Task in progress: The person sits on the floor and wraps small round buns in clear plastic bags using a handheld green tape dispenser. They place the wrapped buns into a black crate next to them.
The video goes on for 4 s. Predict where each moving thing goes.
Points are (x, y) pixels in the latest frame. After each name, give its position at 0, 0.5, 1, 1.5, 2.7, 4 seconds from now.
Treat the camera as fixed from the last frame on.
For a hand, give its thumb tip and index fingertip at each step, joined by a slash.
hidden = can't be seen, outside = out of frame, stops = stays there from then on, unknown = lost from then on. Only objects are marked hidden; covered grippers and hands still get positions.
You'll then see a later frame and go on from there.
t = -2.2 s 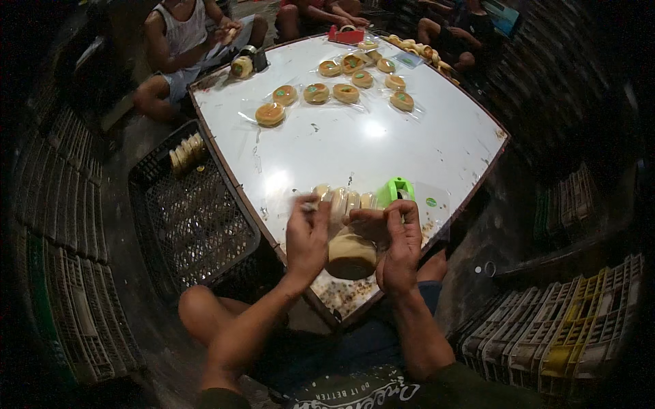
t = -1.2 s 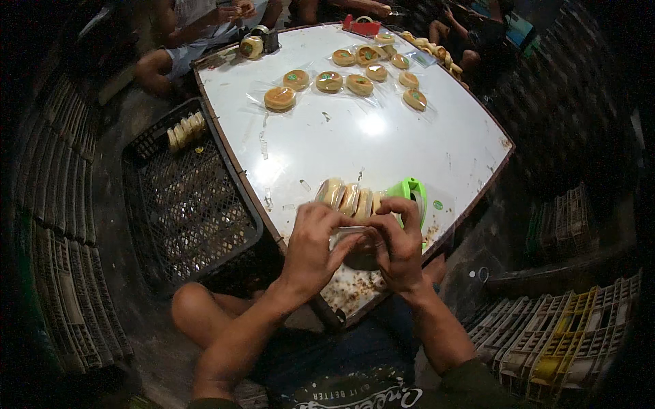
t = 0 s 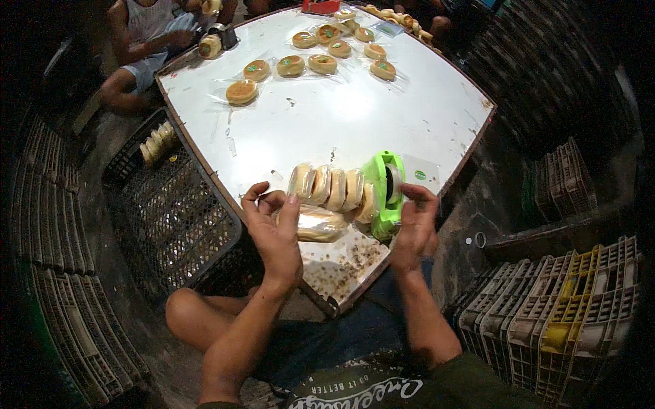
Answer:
round bun in clear bag: (317, 224) (319, 224) (312, 231) (285, 187) hidden (283, 187)
round bun in clear bag: hidden hidden hidden hidden (304, 221) (298, 249)
left hand: (292, 197)/(272, 185) (300, 200)/(281, 194) (301, 195)/(285, 184) (299, 191)/(274, 178) (268, 192)/(278, 188) (294, 213)/(294, 212)
right hand: (398, 202)/(408, 188) (398, 228)/(393, 236) (319, 219)/(320, 209) (349, 101)/(348, 105) (322, 199)/(321, 190) (305, 233)/(301, 203)

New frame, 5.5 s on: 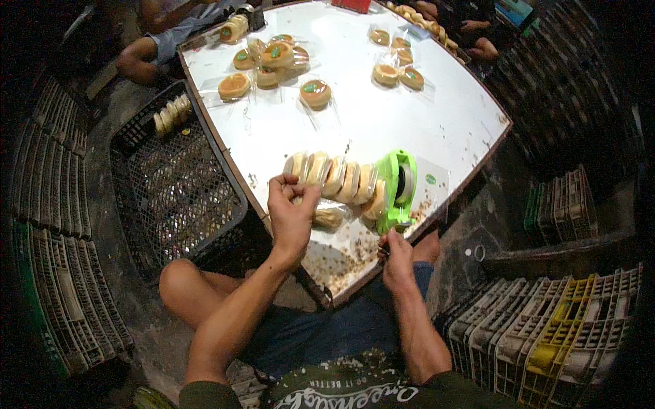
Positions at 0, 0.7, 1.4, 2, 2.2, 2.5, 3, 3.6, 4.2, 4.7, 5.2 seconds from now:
round bun in clear bag: (324, 216) (413, 245) (392, 264) (397, 268) (390, 266) (357, 218) (281, 175) stops
round bun in clear bag: (315, 94) (315, 94) (315, 94) (315, 94) (315, 94) (315, 94) (315, 94) (294, 91) (241, 139) (332, 200) (378, 202)
left hand: (316, 187)/(298, 180) (398, 221)/(384, 209) (385, 245)/(372, 233) (391, 246)/(374, 235) (378, 233)/(364, 226) (364, 220)/(349, 199) (285, 167)/(270, 157) (249, 147)/(213, 110) (253, 170)/(245, 132) (246, 138)/(297, 144) (334, 177)/(339, 180)
right hand: (394, 230)/(385, 233) (406, 263)/(408, 264) (389, 233)/(396, 233) (393, 245)/(398, 245) (390, 254)/(381, 255) (386, 233)/(387, 220) (373, 190)/(379, 175) (302, 106)/(303, 100) (360, 169)/(363, 154) (319, 228)/(371, 171) (437, 200)/(430, 200)

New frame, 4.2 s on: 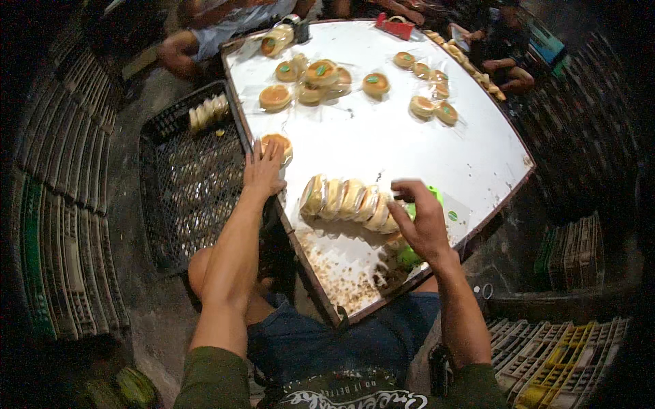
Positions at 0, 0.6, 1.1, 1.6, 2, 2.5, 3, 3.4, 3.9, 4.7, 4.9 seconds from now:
round bun in clear bag: (274, 149) (364, 230) (409, 240) (332, 239) (348, 251) (342, 251) (349, 258) (348, 252) (355, 246) (306, 189) (285, 189)
left hand: (283, 182)/(280, 144) (297, 163)/(340, 172) (378, 215)/(378, 216) (288, 170)/(304, 183) (351, 205)/(343, 195) (349, 216)/(344, 204) (357, 229)/(344, 201) (341, 223)/(326, 215) (350, 219)/(335, 205) (310, 189)/(302, 173) (306, 184)/(283, 180)
right hand: (392, 203)/(397, 188) (349, 256)/(406, 209) (463, 245)/(456, 244) (399, 203)/(392, 198) (395, 194)/(393, 190) (350, 234)/(356, 213) (364, 241)/(371, 231) (381, 231)/(392, 218) (427, 246)/(424, 255) (334, 198)/(330, 193) (358, 163)/(356, 162)

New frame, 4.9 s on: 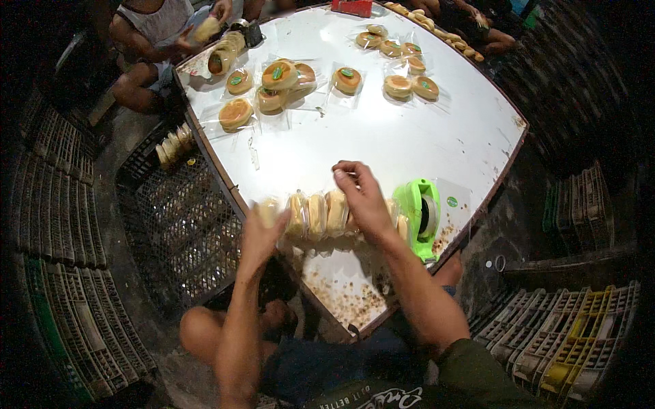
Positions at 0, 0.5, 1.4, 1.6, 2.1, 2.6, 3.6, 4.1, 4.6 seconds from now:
round bun in clear bag: (269, 214) (288, 225) hidden hidden (282, 220) stops
round bun in clear bag: (347, 81) (356, 80) (351, 289) (366, 297) (358, 305) (323, 288) (371, 266) (358, 272) (353, 274)
left hand: (288, 208)/(265, 204) (284, 203)/(261, 189) (321, 274)/(316, 268) (296, 293)/(302, 284) (320, 237)/(306, 229) (314, 265)/(314, 255) (359, 260)/(348, 258) (348, 250)/(335, 243) (345, 253)/(332, 247)
right hand: (339, 175)/(338, 173) (346, 96)/(355, 92) (406, 261)/(398, 255) (461, 273)/(443, 248) (418, 249)/(407, 241) (330, 298)/(346, 248) (382, 256)/(386, 251) (432, 237)/(434, 241) (363, 269)/(368, 261)

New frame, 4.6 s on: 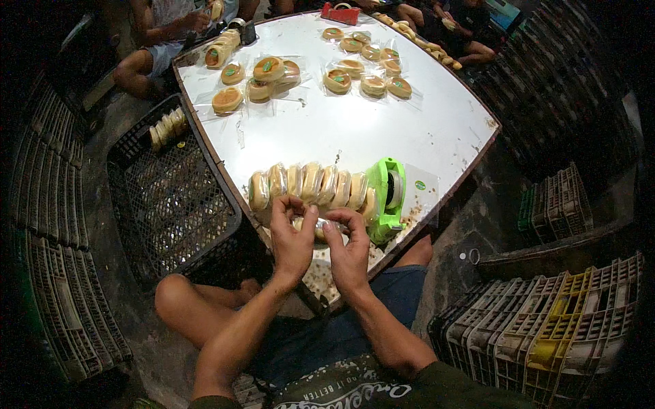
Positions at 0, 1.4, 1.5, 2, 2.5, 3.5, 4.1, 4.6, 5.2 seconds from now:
round bun in clear bag: (259, 89) (259, 89) (259, 89) (251, 116) (313, 189) (323, 251) (316, 234) (329, 243) (327, 244)
stack of wrapped buns: hidden (193, 218) (206, 222) stops
left hand: (313, 208)/(302, 203) (207, 239)/(190, 205) (218, 242)/(198, 209) (229, 164)/(202, 126) (275, 145)/(286, 151) (289, 188)/(294, 198) (306, 205)/(302, 200) (326, 226)/(312, 200) (316, 214)/(288, 190)
right hand: (330, 224)/(334, 219) (217, 213)/(200, 201) (227, 226)/(207, 208) (244, 124)/(252, 106) (310, 207)/(351, 173) (365, 200)/(361, 196) (319, 225)/(324, 204) (340, 225)/(344, 213) (341, 224)/(363, 196)

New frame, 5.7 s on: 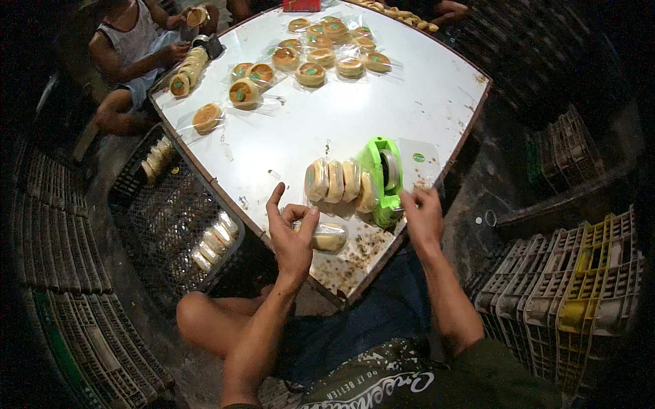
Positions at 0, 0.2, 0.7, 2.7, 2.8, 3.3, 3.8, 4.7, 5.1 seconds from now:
round bun in clear bag: (326, 236) (324, 232) (310, 235) (298, 181) stops
round bun in clear bag: hidden hidden hidden (322, 232) (309, 238) (310, 240) (304, 210) (327, 237) (334, 253)
left hand: (313, 211)/(282, 188) (309, 207)/(284, 189) (296, 195)/(266, 174) (300, 214)/(291, 217) (283, 221)/(281, 219) (259, 205)/(276, 205) (250, 205)/(261, 208) (300, 203)/(307, 204) (317, 212)/(298, 183)
right hand: (399, 199)/(406, 207) (375, 226)/(373, 235) (322, 214)/(318, 205) (337, 210)/(335, 206) (354, 209)/(347, 201) (327, 211)/(331, 209) (353, 192)/(350, 189) (330, 224)/(344, 182) (328, 218)/(330, 201)

